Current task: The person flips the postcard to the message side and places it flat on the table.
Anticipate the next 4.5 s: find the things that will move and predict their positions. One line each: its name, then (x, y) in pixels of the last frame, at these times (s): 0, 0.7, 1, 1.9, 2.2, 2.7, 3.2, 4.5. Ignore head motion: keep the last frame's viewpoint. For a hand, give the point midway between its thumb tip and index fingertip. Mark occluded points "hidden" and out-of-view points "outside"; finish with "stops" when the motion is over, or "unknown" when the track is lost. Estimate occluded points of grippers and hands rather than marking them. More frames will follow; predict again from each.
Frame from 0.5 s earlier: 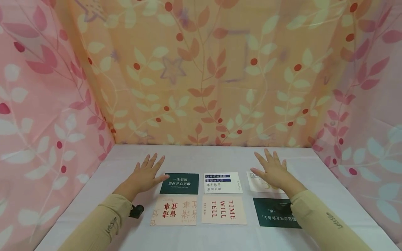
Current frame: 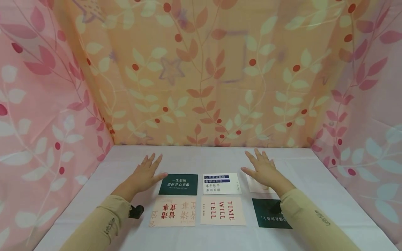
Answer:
right hand: (243, 161) (228, 162) unknown

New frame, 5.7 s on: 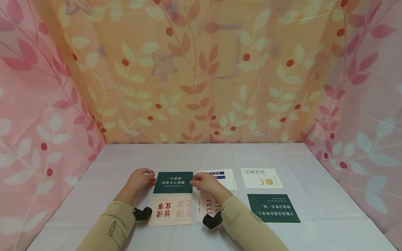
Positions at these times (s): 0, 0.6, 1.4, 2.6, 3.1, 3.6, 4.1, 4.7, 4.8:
right hand: (190, 181) (190, 182) (190, 182) (190, 179) (191, 176) (194, 174) stops

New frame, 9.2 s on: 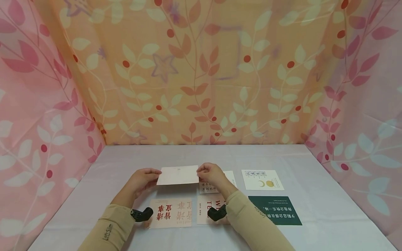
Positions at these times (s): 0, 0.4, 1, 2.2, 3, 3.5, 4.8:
dark green postcard with white text: (178, 175) (178, 175) (178, 174) (177, 177) (177, 181) stops
left hand: (159, 175) (159, 176) (158, 175) (157, 178) (155, 181) stops
right hand: (196, 174) (196, 174) (196, 174) (196, 177) (194, 181) stops

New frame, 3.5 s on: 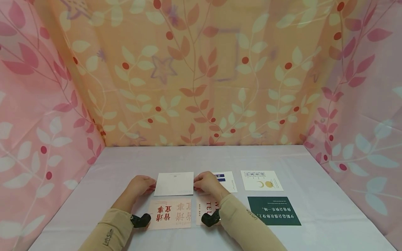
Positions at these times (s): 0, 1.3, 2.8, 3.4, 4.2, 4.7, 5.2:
left hand: (154, 184) (153, 184) (169, 176) (184, 175) (194, 176) stops
right hand: (192, 185) (192, 185) (212, 173) (222, 170) (233, 170) (234, 173) (234, 175)

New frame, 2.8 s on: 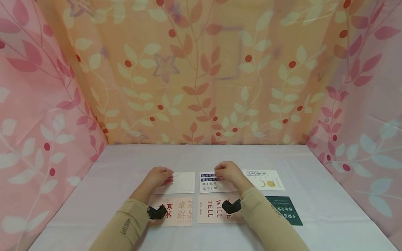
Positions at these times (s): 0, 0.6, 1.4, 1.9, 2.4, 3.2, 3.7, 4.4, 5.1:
left hand: (171, 174) (186, 173) (196, 175) stops
right hand: (214, 172) (224, 169) (234, 170) (235, 173) stops

